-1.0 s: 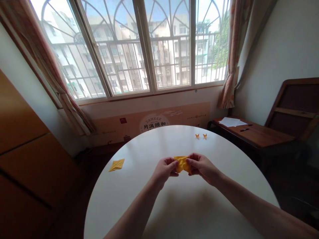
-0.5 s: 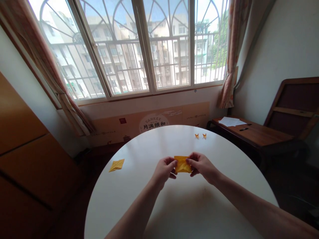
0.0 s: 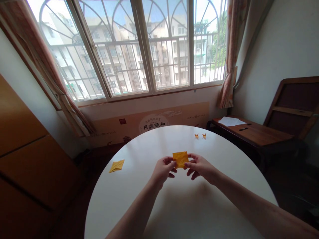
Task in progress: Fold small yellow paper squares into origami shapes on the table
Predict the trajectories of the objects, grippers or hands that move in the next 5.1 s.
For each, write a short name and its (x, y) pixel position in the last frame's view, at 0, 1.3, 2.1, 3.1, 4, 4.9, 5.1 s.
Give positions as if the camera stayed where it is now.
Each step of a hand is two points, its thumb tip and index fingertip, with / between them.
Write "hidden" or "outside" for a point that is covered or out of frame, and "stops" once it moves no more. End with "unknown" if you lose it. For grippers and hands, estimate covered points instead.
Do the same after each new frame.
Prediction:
creased yellow paper square: (180, 159) (182, 173) (181, 169) (182, 169) (181, 168) (184, 172) (183, 173)
left hand: (178, 162)/(176, 160) (172, 168)/(176, 167) (177, 171)/(177, 164) (175, 170)/(170, 160) (183, 179)/(176, 166) (177, 171)/(177, 167) (177, 169)/(178, 168)
right hand: (183, 163)/(183, 158) (186, 169)/(183, 165) (183, 173)/(180, 163) (190, 162)/(189, 152) (187, 171)/(184, 170) stops

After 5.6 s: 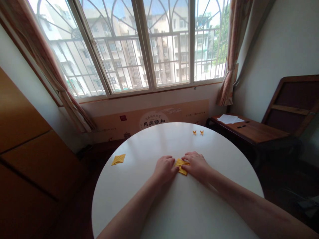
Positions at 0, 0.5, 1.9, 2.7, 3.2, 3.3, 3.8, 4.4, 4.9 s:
creased yellow paper square: (182, 167) (182, 168) (180, 159) (178, 156) (178, 155) (178, 155) (179, 155) (178, 154) (179, 160)
left hand: (178, 168)/(176, 167) (177, 166)/(177, 168) (176, 156)/(174, 157) (176, 154)/(175, 152) (174, 153)/(169, 147) (175, 154)/(171, 147) (177, 157)/(176, 152) (176, 157)/(176, 155) (176, 155)/(173, 148)
right hand: (183, 165)/(182, 162) (184, 164)/(182, 165) (183, 160)/(183, 159) (182, 156)/(179, 152) (182, 155)/(181, 145) (182, 154)/(182, 145) (182, 157)/(179, 151) (182, 156)/(179, 148) (181, 157)/(183, 157)

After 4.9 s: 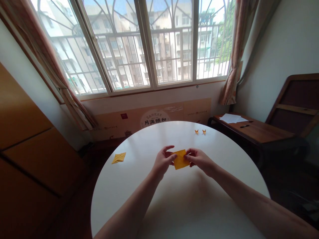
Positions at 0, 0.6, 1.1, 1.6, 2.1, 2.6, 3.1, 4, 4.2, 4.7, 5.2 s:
creased yellow paper square: (181, 159) (179, 156) (180, 157) (179, 156) (155, 144) (114, 153) (118, 156) (121, 156) (120, 157) (118, 156) (118, 156)
left hand: (178, 155)/(175, 147) (177, 156)/(176, 154) (175, 155)/(176, 152) (175, 152)/(175, 156) (151, 143)/(154, 145) (117, 148)/(115, 148) (118, 150)/(117, 148) (123, 158)/(120, 156) (121, 158)/(120, 155) (125, 163)/(123, 156) (127, 158)/(122, 153)

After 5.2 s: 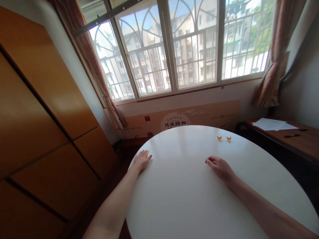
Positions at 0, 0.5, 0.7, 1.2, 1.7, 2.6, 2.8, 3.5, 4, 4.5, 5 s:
small yellow origami crane: (219, 139) (219, 139) (219, 139) (219, 139) (219, 139) (196, 152) (196, 158) (198, 162) (197, 162) (196, 158) (198, 152)
left hand: (151, 155)/(147, 150) (170, 155)/(167, 146) (186, 154)/(181, 146) (187, 153)/(183, 148) (188, 154)/(183, 148) (187, 154)/(188, 152) (187, 154)/(189, 152) (198, 156)/(199, 158) (198, 159)/(199, 161) (197, 153)/(196, 156) (193, 147)/(196, 148)
right hand: (207, 160)/(207, 165) (209, 160)/(206, 156) (207, 160)/(206, 152) (210, 146)/(216, 141) (214, 141)/(218, 136) (201, 160)/(196, 157) (200, 158)/(196, 161) (200, 159)/(199, 163) (199, 160)/(197, 164) (202, 156)/(199, 155) (200, 158)/(200, 146)

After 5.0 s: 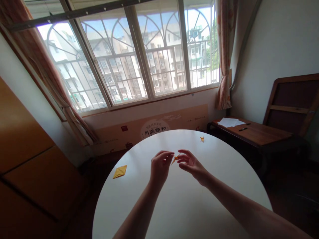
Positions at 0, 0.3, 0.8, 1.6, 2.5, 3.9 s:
small yellow origami crane: (176, 159) (176, 169) (176, 173) (176, 174) (176, 175) (174, 172)
left hand: (172, 154)/(174, 155) (172, 164)/(175, 165) (171, 170)/(174, 169) (172, 169)/(175, 173) (174, 173)/(176, 173) (172, 169)/(171, 173)
right hand: (179, 164)/(178, 152) (177, 175)/(176, 159) (176, 182)/(177, 169) (176, 179)/(177, 175) (176, 181)/(177, 176) (176, 175)/(176, 163)

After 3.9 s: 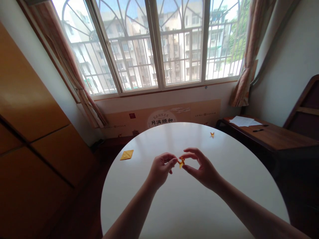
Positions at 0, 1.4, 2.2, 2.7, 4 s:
right hand: (183, 166)/(184, 154) (186, 163)/(184, 166) (187, 165)/(184, 168) (188, 163)/(185, 167) (183, 162)/(181, 159)

